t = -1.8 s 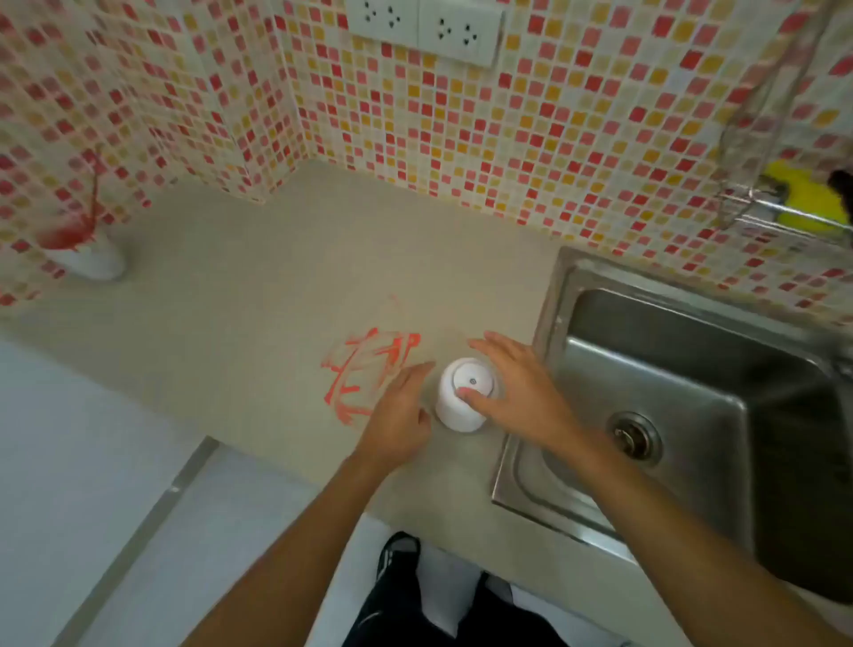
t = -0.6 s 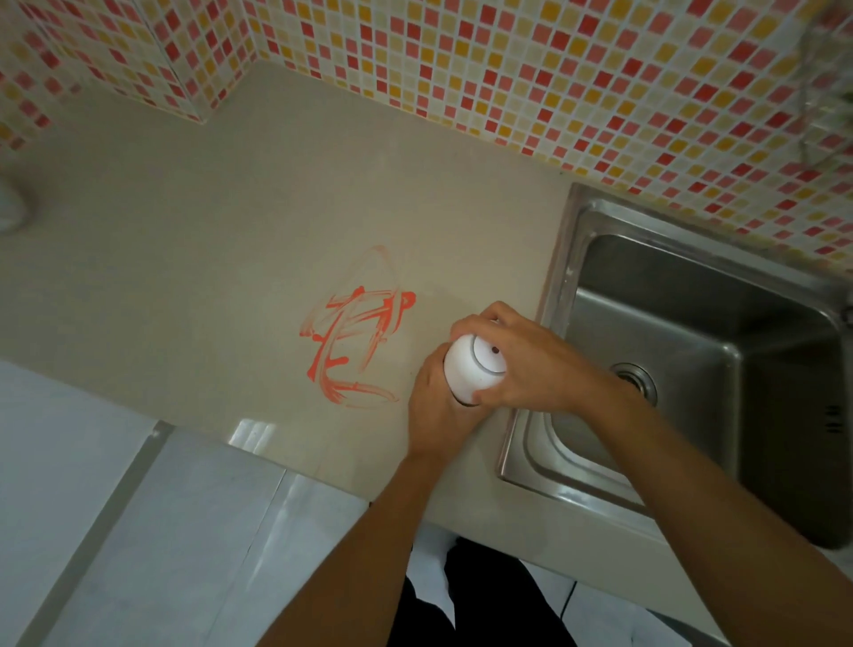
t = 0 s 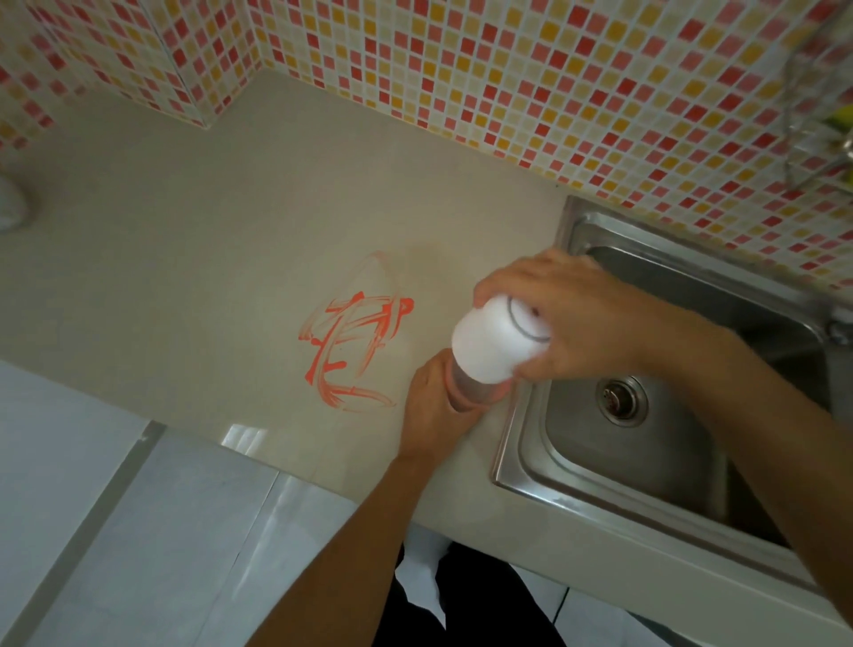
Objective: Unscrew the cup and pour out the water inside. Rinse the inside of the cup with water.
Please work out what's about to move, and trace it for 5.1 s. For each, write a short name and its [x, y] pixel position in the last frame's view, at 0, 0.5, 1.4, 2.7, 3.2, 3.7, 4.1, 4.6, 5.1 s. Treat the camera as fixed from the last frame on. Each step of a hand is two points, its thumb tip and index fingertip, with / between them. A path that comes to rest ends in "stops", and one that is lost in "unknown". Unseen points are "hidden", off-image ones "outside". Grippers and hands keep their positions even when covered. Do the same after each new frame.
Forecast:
white plastic cup lid: [498, 337] [526, 291] [495, 297] stops
clear plastic cup: [472, 384] [475, 377] [529, 405] [654, 417] [649, 407] [666, 400] [770, 331] [811, 278] outside
left hand: [501, 399]/[462, 357] [495, 402]/[470, 354] [567, 434]/[517, 381] [617, 439]/[676, 403] [612, 432]/[658, 391] [668, 416]/[661, 365] [773, 371]/[755, 299] [801, 321]/[799, 240] outside
right hand: [516, 377]/[478, 300] [510, 327]/[539, 266] [631, 451]/[656, 418] [728, 514]/[712, 507] [725, 513]/[716, 506] [714, 514]/[718, 491] outside outside outside

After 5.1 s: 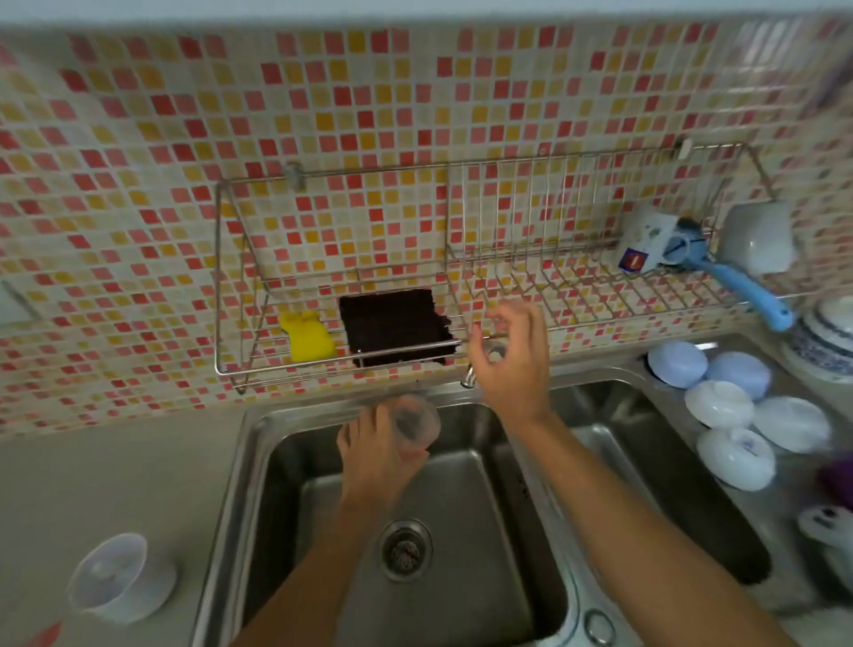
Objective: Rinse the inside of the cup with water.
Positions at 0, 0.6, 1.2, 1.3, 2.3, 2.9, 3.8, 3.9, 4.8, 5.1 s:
clear plastic cup: [412, 423] [451, 410] [457, 419] [456, 420] [466, 429] [465, 425] [417, 556] [411, 562] [356, 533] [309, 475]
left hand: [427, 448]/[391, 400] [464, 432]/[437, 381] [493, 437]/[459, 416] [489, 442]/[455, 418] [488, 459]/[464, 415] [487, 454]/[461, 413] [424, 587]/[404, 525] [415, 594]/[400, 534] [360, 557]/[349, 500] [324, 488]/[296, 447]
right hand: [478, 325]/[492, 309] [508, 423]/[504, 381] [497, 429]/[486, 406] [499, 430]/[487, 405] [517, 398]/[510, 401] [517, 396]/[512, 399] [495, 601]/[491, 572] [494, 599]/[492, 574] [449, 510]/[452, 481] [317, 331]/[316, 312]

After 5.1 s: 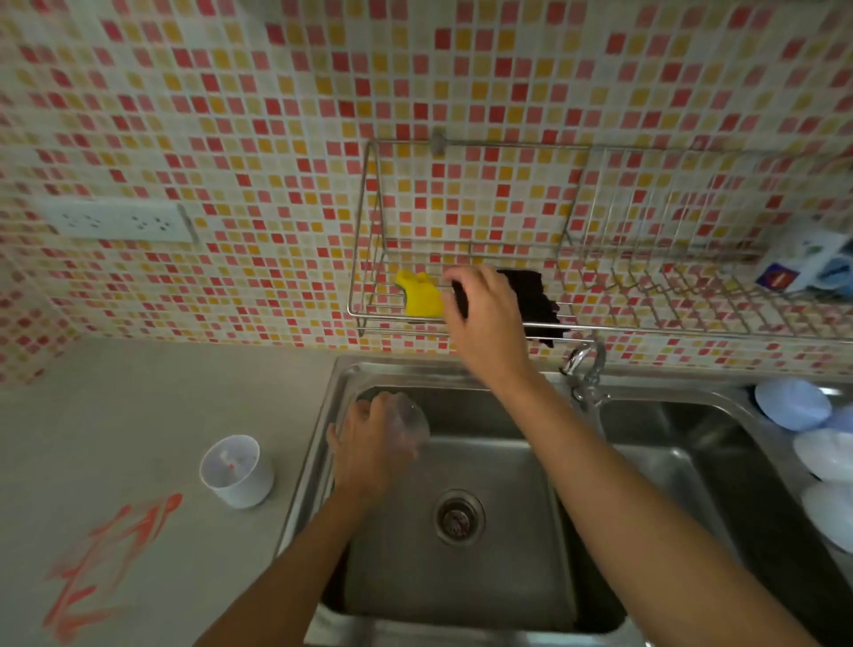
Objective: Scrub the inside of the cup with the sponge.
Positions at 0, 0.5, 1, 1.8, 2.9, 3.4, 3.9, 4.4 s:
clear plastic cup: [403, 423] [381, 392] [401, 410] [459, 448] [444, 440] [444, 445] [441, 429] [447, 430]
yellow sponge: [421, 296] [409, 289] [438, 348] [467, 460] [449, 456] [450, 447] [464, 437] [457, 424]
left hand: [415, 438]/[395, 396] [392, 415]/[365, 364] [409, 442]/[390, 386] [462, 468]/[460, 413] [442, 466]/[444, 411] [439, 469]/[446, 415] [464, 472]/[433, 408] [454, 460]/[451, 398]
right hand: [446, 291]/[447, 273] [402, 302]/[407, 279] [436, 356]/[436, 324] [487, 480]/[463, 468] [463, 463]/[442, 455] [478, 476]/[447, 456] [467, 452]/[455, 452] [483, 439]/[460, 440]

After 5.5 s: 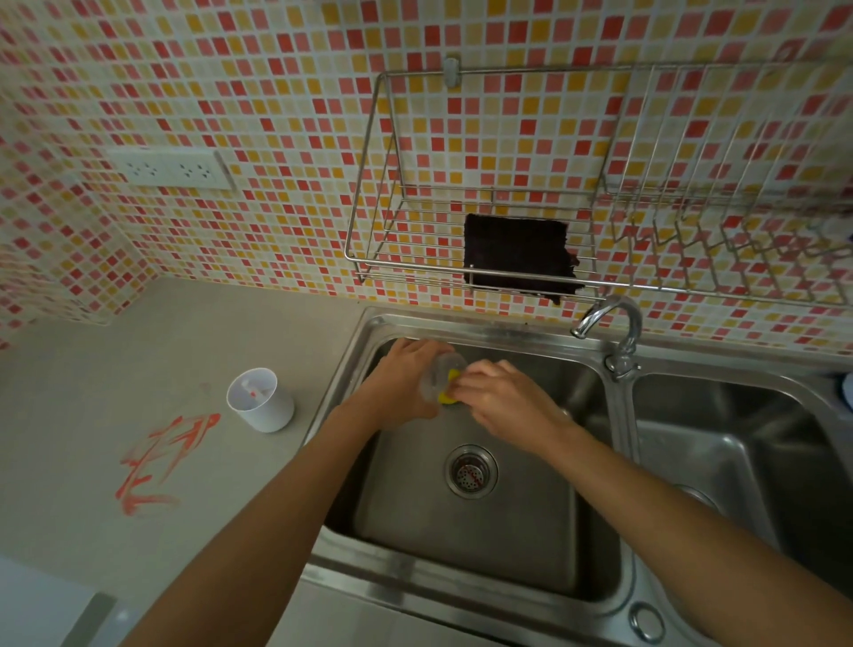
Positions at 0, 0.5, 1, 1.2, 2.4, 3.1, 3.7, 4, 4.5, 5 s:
clear plastic cup: [443, 378] [431, 361] [429, 372] [437, 370] [420, 367] [423, 378] [422, 389] [415, 386] [420, 370] [430, 379]
yellow sponge: [450, 387] [440, 376] [441, 369] [436, 390] [438, 375] [438, 365] [430, 408] [436, 386] [433, 380] [442, 384]
left hand: [441, 408]/[452, 349] [448, 390]/[416, 333] [439, 405]/[437, 342] [438, 399]/[439, 339] [426, 406]/[424, 332] [425, 408]/[430, 346] [421, 419]/[432, 360] [424, 420]/[436, 354] [434, 410]/[415, 343] [437, 411]/[442, 350]
right hand: [471, 409]/[451, 399] [446, 391]/[437, 385] [476, 401]/[445, 382] [456, 398]/[431, 383] [452, 387]/[440, 386] [464, 393]/[438, 378] [449, 417]/[425, 410] [462, 411]/[437, 403] [446, 404]/[422, 389] [460, 403]/[436, 395]

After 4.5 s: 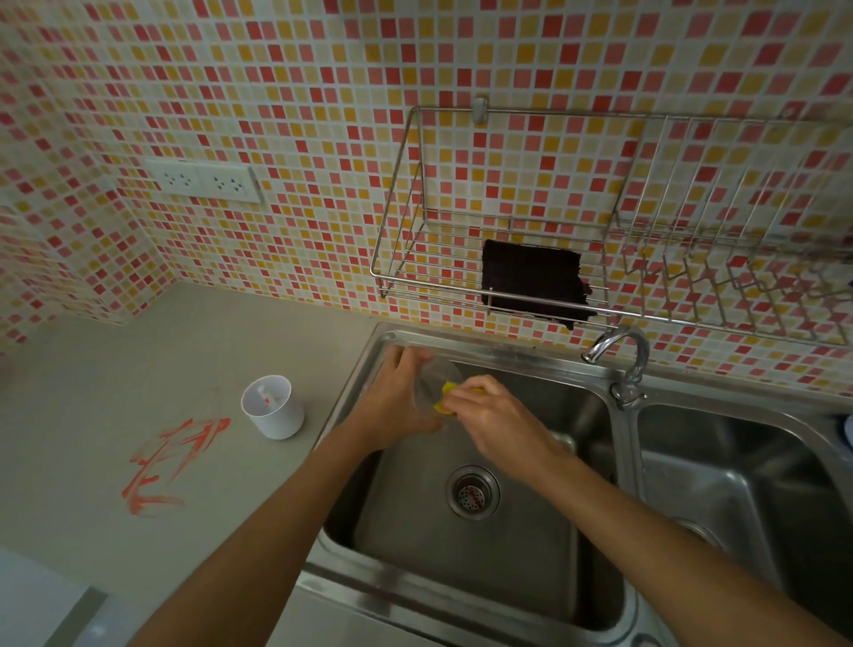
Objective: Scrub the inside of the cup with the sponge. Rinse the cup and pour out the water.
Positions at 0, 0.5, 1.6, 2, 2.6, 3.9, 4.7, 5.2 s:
clear plastic cup: [436, 386] [445, 395] [442, 410] [424, 391] [422, 389] [413, 360] [491, 373] [564, 387]
yellow sponge: [448, 396] [456, 400] [454, 426] [437, 399] [430, 396] [451, 227] [455, 268] [455, 268]
left hand: [448, 425]/[432, 359] [450, 427]/[457, 368] [436, 440]/[453, 380] [431, 432]/[431, 366] [422, 430]/[434, 367] [420, 394]/[421, 334] [503, 405]/[495, 345] [580, 422]/[563, 361]
right hand: [459, 420]/[437, 404] [473, 420]/[450, 411] [475, 440]/[448, 430] [446, 420]/[431, 416] [439, 405]/[422, 392] [452, 234]/[443, 235] [574, 372]/[579, 338] [611, 409]/[621, 372]

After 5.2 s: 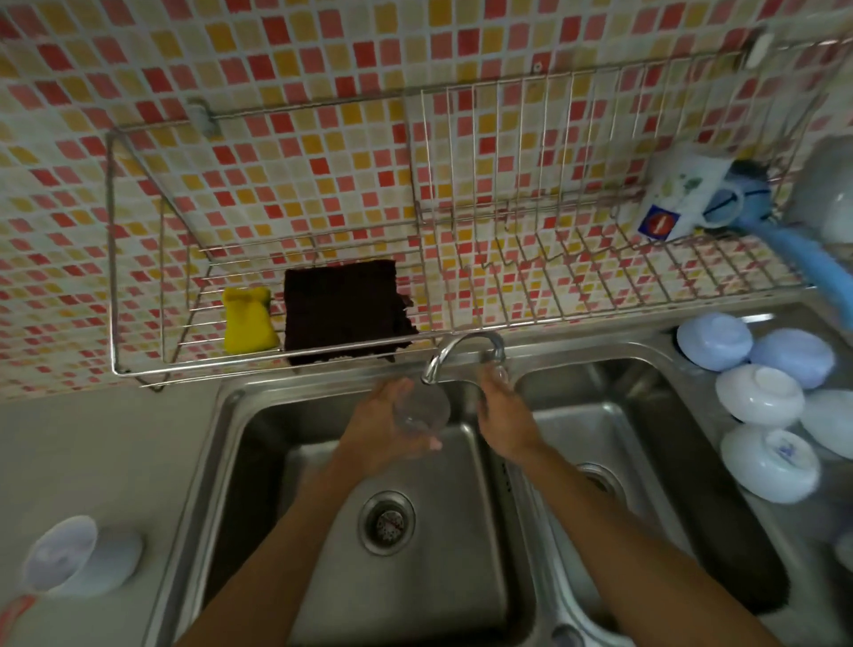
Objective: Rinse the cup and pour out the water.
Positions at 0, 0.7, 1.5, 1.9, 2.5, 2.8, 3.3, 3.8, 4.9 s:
clear plastic cup: [420, 410] [430, 415] [425, 414] [421, 418] [413, 426] [402, 429] [364, 557] [349, 602] [177, 640]
left hand: [442, 446]/[414, 378] [456, 447]/[441, 407] [449, 443]/[433, 402] [445, 448]/[424, 401] [435, 456]/[407, 402] [427, 452]/[399, 414] [384, 594]/[364, 531] [344, 636]/[366, 576] outside/[158, 605]
right hand: [481, 403]/[481, 360] [481, 411]/[463, 381] [478, 407]/[464, 383] [494, 380]/[492, 371] [503, 376]/[501, 368] [511, 381]/[506, 371] [448, 598]/[454, 563] [440, 615]/[446, 600] [417, 626]/[428, 581]

